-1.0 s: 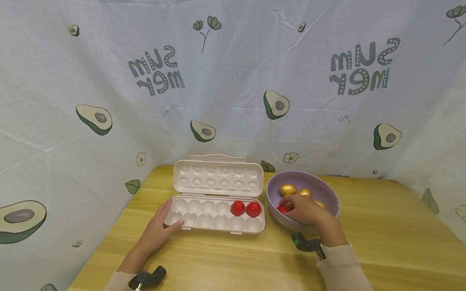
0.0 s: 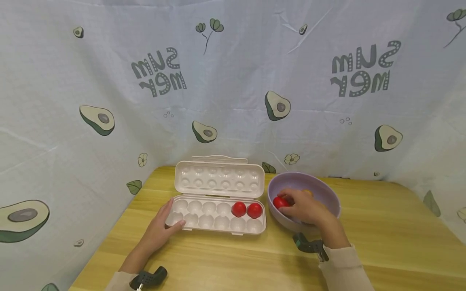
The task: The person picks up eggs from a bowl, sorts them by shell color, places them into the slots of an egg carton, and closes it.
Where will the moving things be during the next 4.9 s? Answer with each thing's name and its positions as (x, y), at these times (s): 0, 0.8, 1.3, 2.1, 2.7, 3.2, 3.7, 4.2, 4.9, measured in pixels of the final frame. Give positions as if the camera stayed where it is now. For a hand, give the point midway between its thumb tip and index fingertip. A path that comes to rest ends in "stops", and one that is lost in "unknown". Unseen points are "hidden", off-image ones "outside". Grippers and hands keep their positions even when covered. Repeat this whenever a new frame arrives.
red egg: (280, 202) (280, 201) (279, 200) (278, 198) (272, 196) (267, 194) (261, 193) (255, 194) (243, 195)
right hand: (288, 207) (288, 206) (287, 204) (284, 200) (278, 200) (273, 196) (267, 194) (261, 196) (247, 197)

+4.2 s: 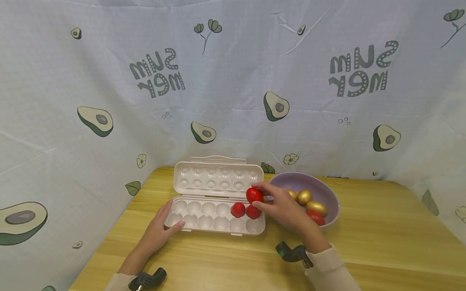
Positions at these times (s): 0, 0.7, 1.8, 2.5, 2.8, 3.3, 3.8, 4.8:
red egg: (254, 195) (242, 196) (226, 197) (225, 200) (225, 200) (225, 205) (225, 206) (223, 210)
right hand: (260, 196) (246, 197) (231, 198) (230, 202) (231, 201) (231, 206) stops

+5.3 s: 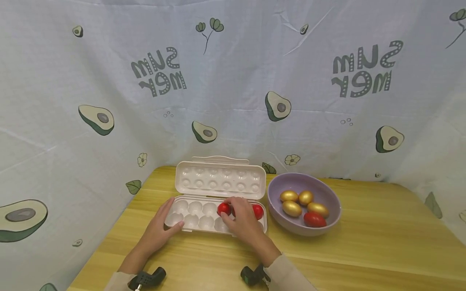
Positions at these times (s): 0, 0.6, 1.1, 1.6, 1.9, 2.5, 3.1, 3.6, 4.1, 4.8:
right hand: (231, 209) (237, 200) (257, 184) (282, 184) (292, 186) (303, 191) (313, 205) (315, 207) (316, 210) (312, 220)

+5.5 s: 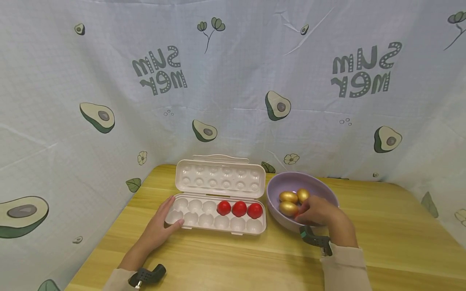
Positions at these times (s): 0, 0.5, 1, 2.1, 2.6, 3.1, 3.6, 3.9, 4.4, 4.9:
red egg: (304, 216) (303, 214) (301, 213) (297, 210) (292, 207) (289, 203) (284, 198) (281, 195) (269, 192) (260, 188)
right hand: (307, 221) (307, 222) (307, 222) (303, 215) (299, 211) (296, 206) (290, 199) (289, 196) (276, 193) (266, 187)

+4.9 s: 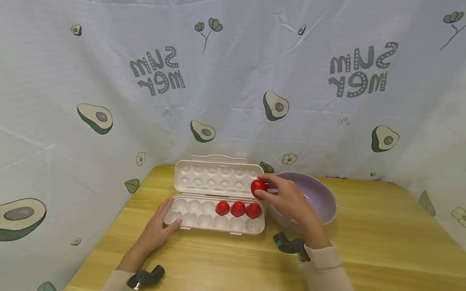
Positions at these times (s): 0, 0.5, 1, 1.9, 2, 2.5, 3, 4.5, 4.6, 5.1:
red egg: (258, 188) (240, 188) (229, 186) (216, 185) (216, 186) (212, 191) (209, 199) (207, 207) stops
right hand: (265, 187) (246, 187) (235, 185) (225, 181) (225, 183) (218, 189) (215, 197) (218, 200) (219, 199) (230, 185)

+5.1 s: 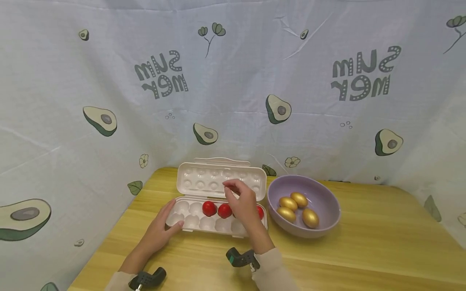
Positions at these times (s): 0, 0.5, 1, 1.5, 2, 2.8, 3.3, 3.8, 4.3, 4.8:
right hand: (232, 187) (260, 178) (282, 177) (287, 180) (289, 192) (288, 202) (290, 204) (291, 214) stops

